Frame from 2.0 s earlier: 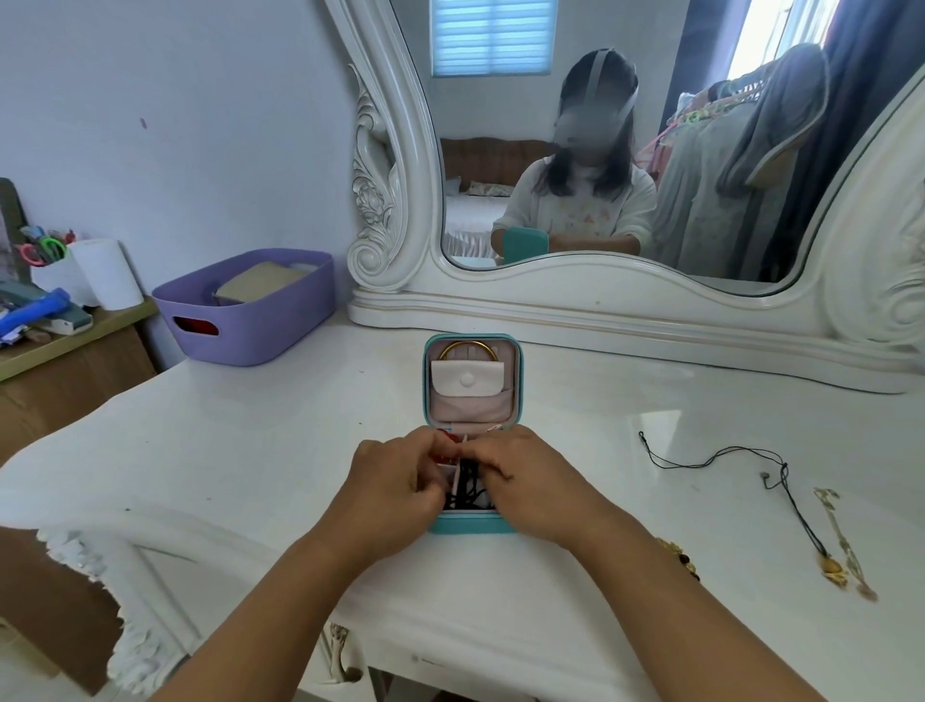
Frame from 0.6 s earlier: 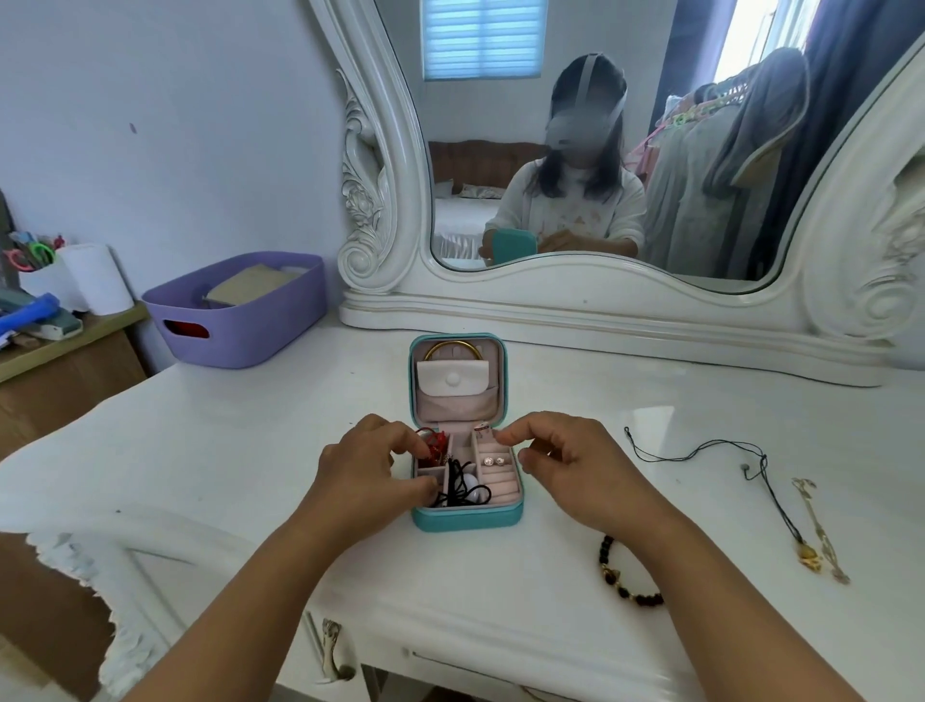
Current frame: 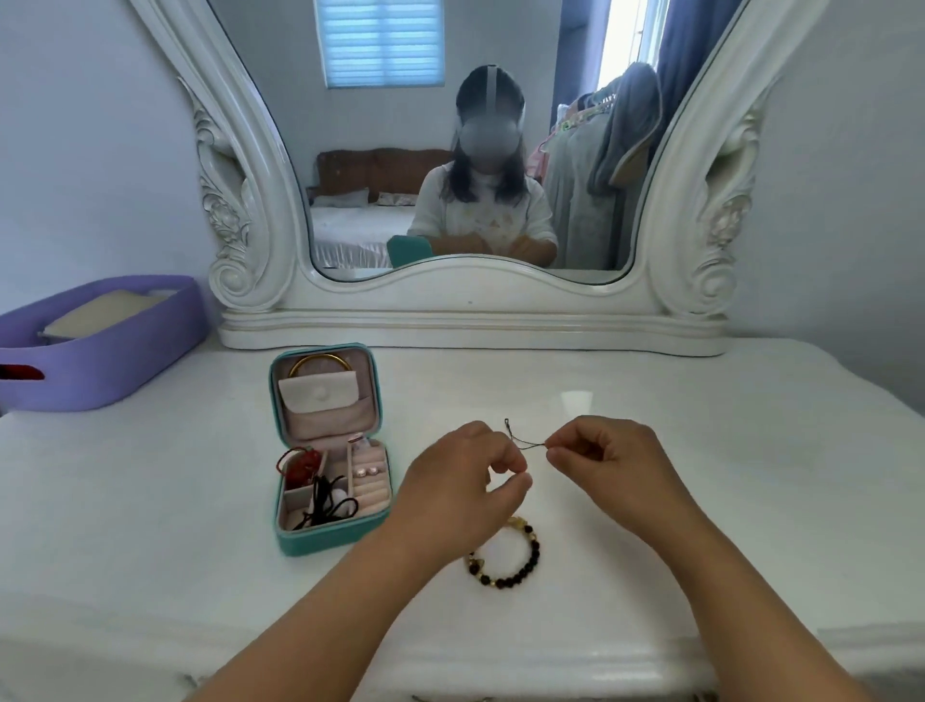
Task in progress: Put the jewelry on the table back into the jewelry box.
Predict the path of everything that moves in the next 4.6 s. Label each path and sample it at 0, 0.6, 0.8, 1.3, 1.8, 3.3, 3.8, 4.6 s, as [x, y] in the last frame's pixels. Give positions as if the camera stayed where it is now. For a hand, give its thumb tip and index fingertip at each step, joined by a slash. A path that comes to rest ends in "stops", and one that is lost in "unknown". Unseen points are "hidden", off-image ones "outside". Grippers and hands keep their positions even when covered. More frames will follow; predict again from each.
black cord necklace with gold pendant: [541, 444] [613, 432] [601, 434] [538, 395] [385, 409] [320, 458] [333, 459] [329, 464]
left hand: [530, 470]/[528, 470] [577, 467]/[577, 459] [598, 469]/[582, 398] [522, 402]/[546, 433] [352, 366]/[373, 390] [314, 433]/[324, 413] [331, 451]/[342, 438] [502, 524]/[509, 493]
right hand: [549, 449]/[544, 451] [605, 435]/[613, 439] [588, 442]/[595, 448] [557, 370]/[560, 376] [403, 416]/[418, 424] [342, 448]/[326, 441] [368, 436]/[340, 439] [511, 541]/[509, 515]

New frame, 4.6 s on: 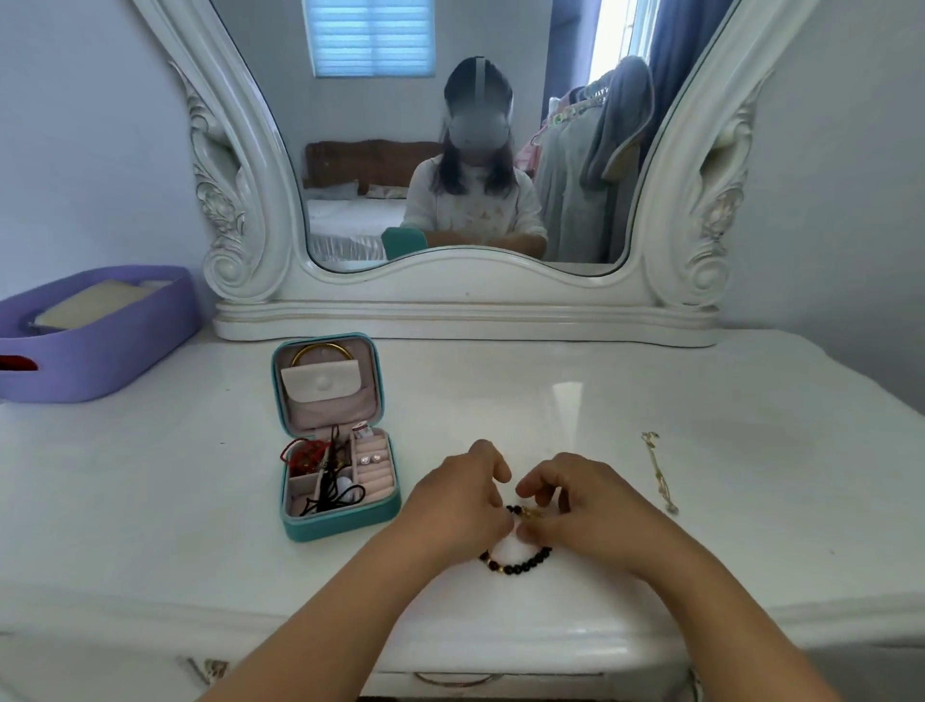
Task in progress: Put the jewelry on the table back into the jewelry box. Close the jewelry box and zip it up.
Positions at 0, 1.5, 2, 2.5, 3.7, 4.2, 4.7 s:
teal jewelry box: [335, 444] [335, 444] [335, 444] [335, 444] [335, 444] [347, 443] [347, 467]
black and gold bead bracelet: [515, 541] [784, 500] [798, 506] [870, 493] hidden hidden hidden
thin gold chain: [659, 473] [747, 457] [781, 451] [790, 454] [678, 437] stops
left hand: [505, 508]/[512, 478] [763, 463]/[782, 468] [748, 460]/[765, 453] [740, 465]/[763, 456] [340, 400]/[342, 381] [308, 380]/[280, 332] [304, 432]/[296, 402]
right hand: [516, 524]/[513, 500] [818, 470]/[827, 478] [843, 492]/[847, 497] outside/[915, 482] [402, 413]/[403, 410] [344, 363]/[372, 315] [350, 418]/[352, 384]

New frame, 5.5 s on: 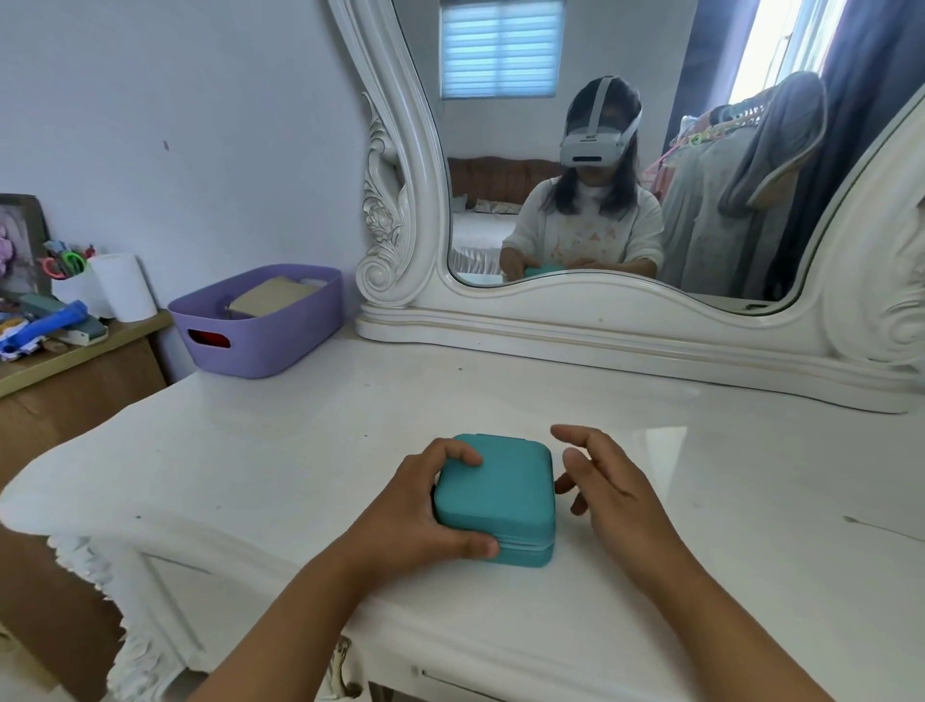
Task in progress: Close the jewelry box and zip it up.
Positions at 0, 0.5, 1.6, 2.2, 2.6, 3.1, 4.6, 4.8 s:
teal jewelry box: [496, 496] [505, 493] [501, 494] [501, 520] [503, 504] [517, 484] [535, 461] [532, 454]
left hand: [500, 552]/[486, 463] [503, 548]/[467, 418] [492, 549]/[504, 436] [467, 560]/[517, 460] [488, 557]/[511, 452] [522, 562]/[517, 441] [516, 493]/[484, 462] [509, 493]/[492, 490]
right hand: [561, 447]/[542, 435] [507, 562]/[523, 422] [563, 477]/[521, 463] [561, 492]/[535, 494] [592, 505]/[563, 518] [519, 541]/[524, 554] [532, 503]/[555, 417] [525, 497]/[556, 412]

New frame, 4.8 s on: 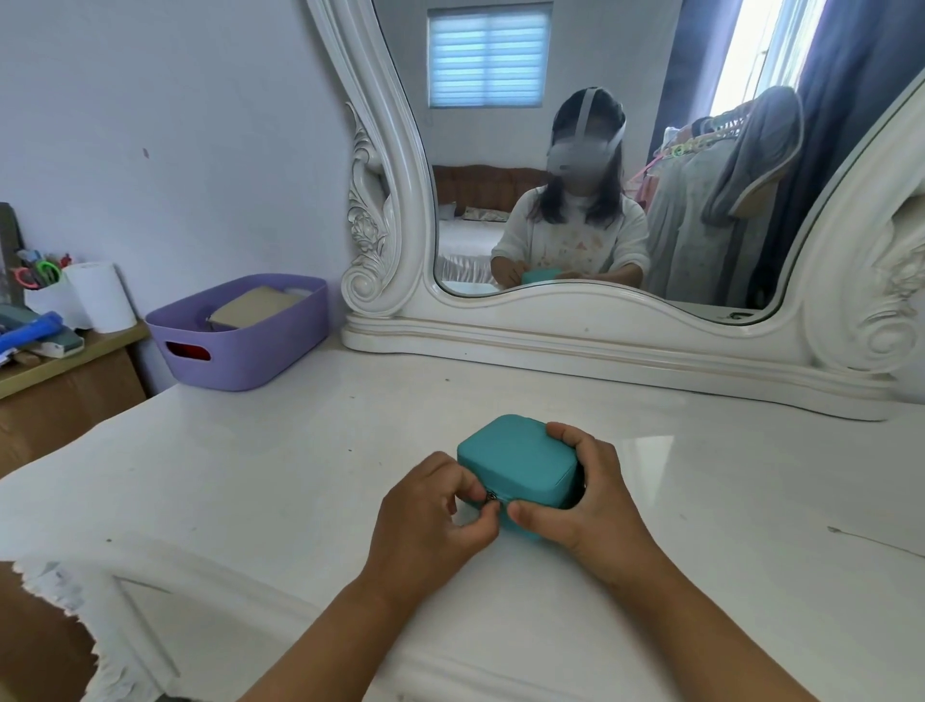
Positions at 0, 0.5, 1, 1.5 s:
teal jewelry box: [519, 468] [520, 465] [519, 471] [517, 512]
left hand: [495, 510]/[478, 507] [478, 487]/[488, 479] [439, 454]/[441, 454] [447, 458]/[452, 451]
right hand: [511, 514]/[543, 426] [508, 509]/[547, 420] [531, 526]/[538, 427] [557, 566]/[517, 446]

